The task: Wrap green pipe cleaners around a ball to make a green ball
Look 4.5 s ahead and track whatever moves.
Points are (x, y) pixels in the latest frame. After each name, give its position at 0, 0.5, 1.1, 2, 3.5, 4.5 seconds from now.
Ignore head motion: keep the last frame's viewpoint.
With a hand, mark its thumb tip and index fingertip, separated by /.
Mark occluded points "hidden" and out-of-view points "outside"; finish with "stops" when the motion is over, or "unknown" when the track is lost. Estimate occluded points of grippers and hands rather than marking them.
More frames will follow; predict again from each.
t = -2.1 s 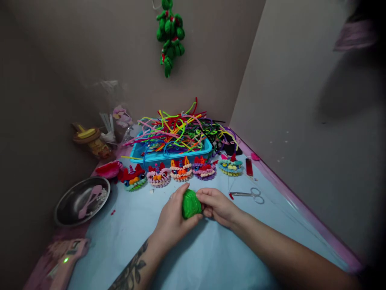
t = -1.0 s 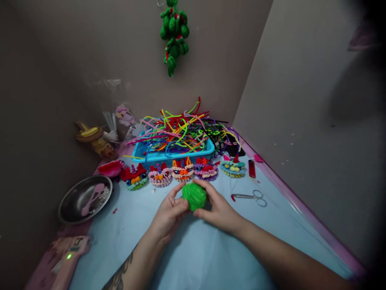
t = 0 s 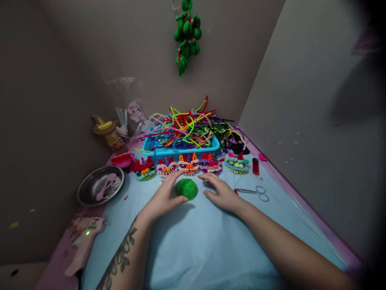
left hand: (186, 197)/(184, 173) (191, 209)/(185, 173) (184, 191)/(185, 176) (174, 185)/(176, 177) (164, 172)/(163, 170) (182, 186)/(182, 187)
right hand: (206, 192)/(196, 178) (202, 198)/(192, 189) (211, 179)/(211, 176) (197, 136)/(198, 139) (199, 186)/(203, 190) (198, 185)/(197, 187)

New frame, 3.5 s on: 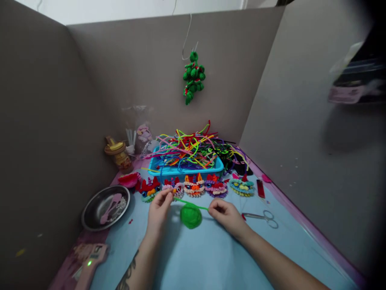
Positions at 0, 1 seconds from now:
left hand: (173, 195)/(171, 191) (190, 210)/(191, 211)

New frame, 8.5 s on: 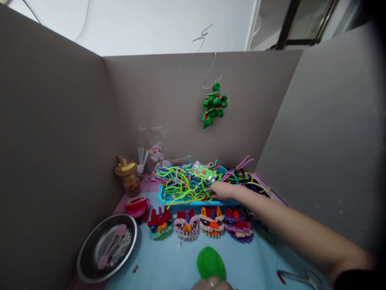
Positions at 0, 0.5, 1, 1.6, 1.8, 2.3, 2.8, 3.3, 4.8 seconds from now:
short green pipe cleaner: hidden hidden (242, 284) outside outside outside outside outside outside
long green pipe cleaner: hidden hidden hidden hidden hidden (194, 151) (200, 141) (197, 113) (261, 277)
tangled pile of colorful pipe cleaners: (190, 183) (188, 186) (191, 185) (189, 183) (190, 185) (193, 186) (195, 179) (200, 180) (200, 180)
right hand: (214, 196)/(213, 196) (177, 177)/(178, 175) (184, 171)/(183, 168) (194, 167)/(195, 164) (188, 172)/(188, 171) (183, 162)/(184, 160) (198, 134)/(201, 137) (202, 102)/(204, 106) (237, 278)/(235, 285)

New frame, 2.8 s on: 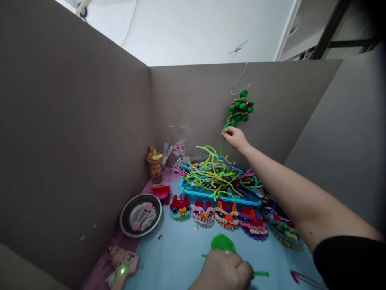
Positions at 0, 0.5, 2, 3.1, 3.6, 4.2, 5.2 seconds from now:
short green pipe cleaner: (256, 273) (255, 273) (220, 254) outside outside (222, 270) (218, 254)
long green pipe cleaner: (223, 140) (225, 114) (274, 244) outside outside (251, 267) (251, 242)
left hand: (252, 273)/(244, 275) (251, 273)/(245, 273) (242, 252)/(231, 230) outside outside (239, 280)/(227, 255) (221, 261)/(215, 252)
right hand: (221, 133)/(224, 136) (232, 105)/(232, 108) (254, 241)/(250, 248) outside outside/(301, 285) (261, 269)/(253, 271) (252, 243)/(251, 250)

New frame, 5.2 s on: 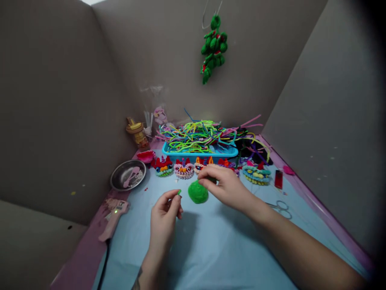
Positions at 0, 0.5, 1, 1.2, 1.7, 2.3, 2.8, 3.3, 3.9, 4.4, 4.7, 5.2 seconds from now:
short green pipe cleaner: (179, 193) (185, 195) (184, 199) (182, 201) (182, 199) hidden hidden hidden (181, 209) (181, 213) (163, 265) (145, 225)
long green pipe cleaner: (200, 180) (235, 198) (247, 210) (233, 205) (250, 213) (232, 205) (233, 200) (253, 213) (227, 200) (235, 202) (221, 193) (233, 195)
left hand: (179, 197)/(179, 193) (186, 198)/(186, 194) (187, 201)/(188, 202) (185, 202)/(187, 204) (183, 199)/(185, 201) (182, 199)/(185, 204) (181, 202)/(180, 215) (179, 211)/(184, 217) (178, 210)/(181, 217) (177, 215)/(182, 221) (179, 207)/(176, 223) (177, 215)/(185, 217)
right hand: (201, 181)/(199, 185) (193, 191)/(191, 197) (189, 196)/(186, 198) (188, 197)/(186, 203) (185, 200)/(185, 197) (189, 201)/(187, 206) (189, 210)/(184, 217) (188, 214)/(188, 213) (185, 209)/(186, 213) (183, 218)/(186, 216) (188, 215)/(189, 225) (187, 221)/(186, 218)

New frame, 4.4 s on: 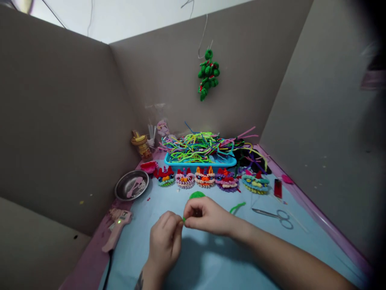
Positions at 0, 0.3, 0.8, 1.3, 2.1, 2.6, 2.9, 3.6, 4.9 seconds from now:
short green pipe cleaner: (183, 221) (166, 272) (149, 232) (162, 230) (181, 226) (169, 268) (180, 222) (181, 228) (164, 229)
long green pipe cleaner: (233, 209) (220, 201) (231, 203) (228, 208) (248, 223) (224, 204) (226, 208) (184, 230) (250, 227)
left hand: (179, 223)/(184, 229) (181, 215)/(178, 231) (179, 223)/(186, 225) (182, 220)/(184, 230) (175, 227)/(182, 229) (182, 219)/(179, 233) (178, 221)/(179, 230) (178, 228)/(181, 233) (178, 227)/(182, 225)
right hand: (185, 225)/(187, 224) (189, 223)/(190, 233) (188, 229)/(187, 226) (190, 222)/(192, 227) (187, 228)/(185, 231) (186, 223)/(188, 228) (185, 224)/(185, 229) (188, 234)/(187, 236) (189, 225)/(189, 232)

